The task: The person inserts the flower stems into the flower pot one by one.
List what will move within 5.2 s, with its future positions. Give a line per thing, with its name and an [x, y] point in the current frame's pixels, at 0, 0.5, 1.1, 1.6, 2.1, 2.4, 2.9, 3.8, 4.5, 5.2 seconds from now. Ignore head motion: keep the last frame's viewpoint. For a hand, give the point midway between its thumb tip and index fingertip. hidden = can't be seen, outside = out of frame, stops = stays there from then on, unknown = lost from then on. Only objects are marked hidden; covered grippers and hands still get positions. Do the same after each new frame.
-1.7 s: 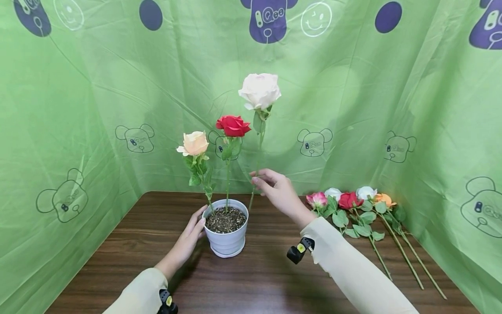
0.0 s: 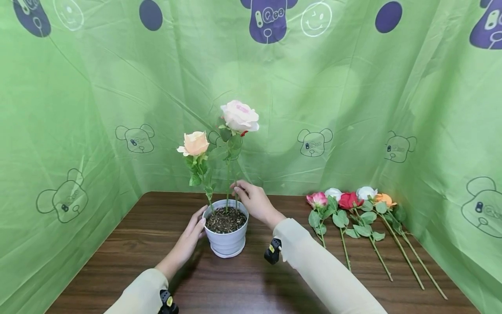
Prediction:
right hand: [231, 189] [231, 191] [230, 194] [231, 197] [231, 200] [231, 201] [229, 199] [231, 200] stops

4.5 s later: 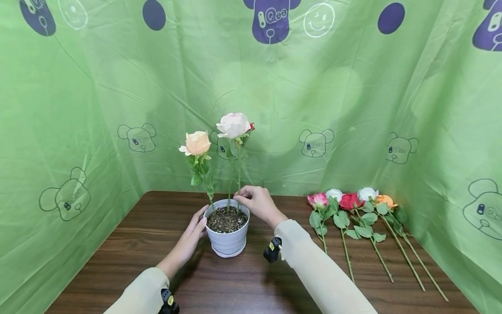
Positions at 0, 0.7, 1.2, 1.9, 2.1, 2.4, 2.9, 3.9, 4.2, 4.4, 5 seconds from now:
bright pink rose: [320, 223] [320, 223] [320, 223] [320, 223] [320, 223] [320, 223] [322, 226] [317, 211] [315, 204] [315, 194] [308, 173]
right hand: [233, 199] [235, 199] [254, 204] [297, 228] [310, 234] [323, 243] [326, 246] [320, 236] [318, 230] [317, 224] [308, 206]

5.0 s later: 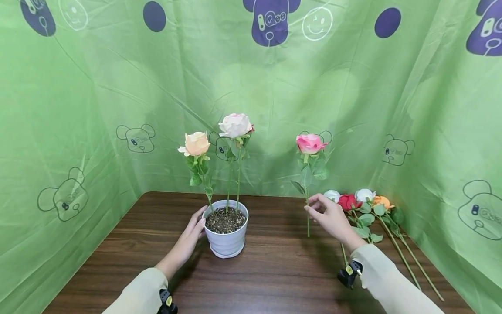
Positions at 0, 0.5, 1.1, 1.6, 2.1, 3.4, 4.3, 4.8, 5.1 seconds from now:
bright pink rose: [307, 172] [295, 154] [261, 147] [235, 155] [226, 160] [227, 165] stops
right hand: [306, 207] [289, 193] [253, 188] [232, 195] [223, 196] [224, 205] [223, 209] [223, 208] [226, 205]

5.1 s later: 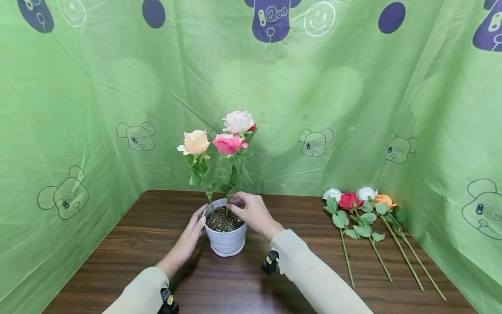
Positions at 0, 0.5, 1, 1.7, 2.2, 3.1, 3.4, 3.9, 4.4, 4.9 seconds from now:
white rose: [340, 222] [340, 222] [340, 222] [340, 222] [340, 222] [340, 222] [338, 222] [334, 216] [334, 198] [327, 182]
right hand: [226, 204] [235, 205] [255, 211] [300, 223] [330, 235] [344, 250] [343, 250] [339, 245] [337, 237] [329, 226]

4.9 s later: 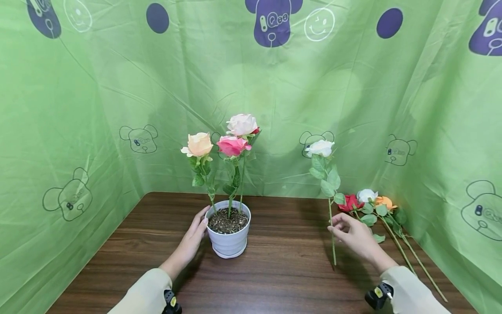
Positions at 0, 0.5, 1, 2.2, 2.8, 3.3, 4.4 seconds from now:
white rose: [328, 183] [313, 167] [297, 156] [239, 138] [228, 151] [214, 154] [215, 161]
right hand: [330, 227] [313, 216] [293, 207] [232, 195] [217, 198] [211, 201] [215, 207]

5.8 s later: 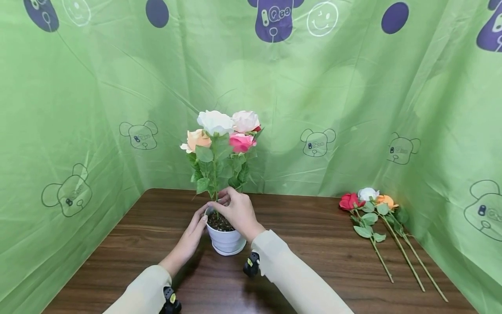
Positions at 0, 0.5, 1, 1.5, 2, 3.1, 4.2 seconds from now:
right hand: [212, 201] [212, 206] [214, 207] [214, 208] [211, 209] [244, 210] [339, 229]

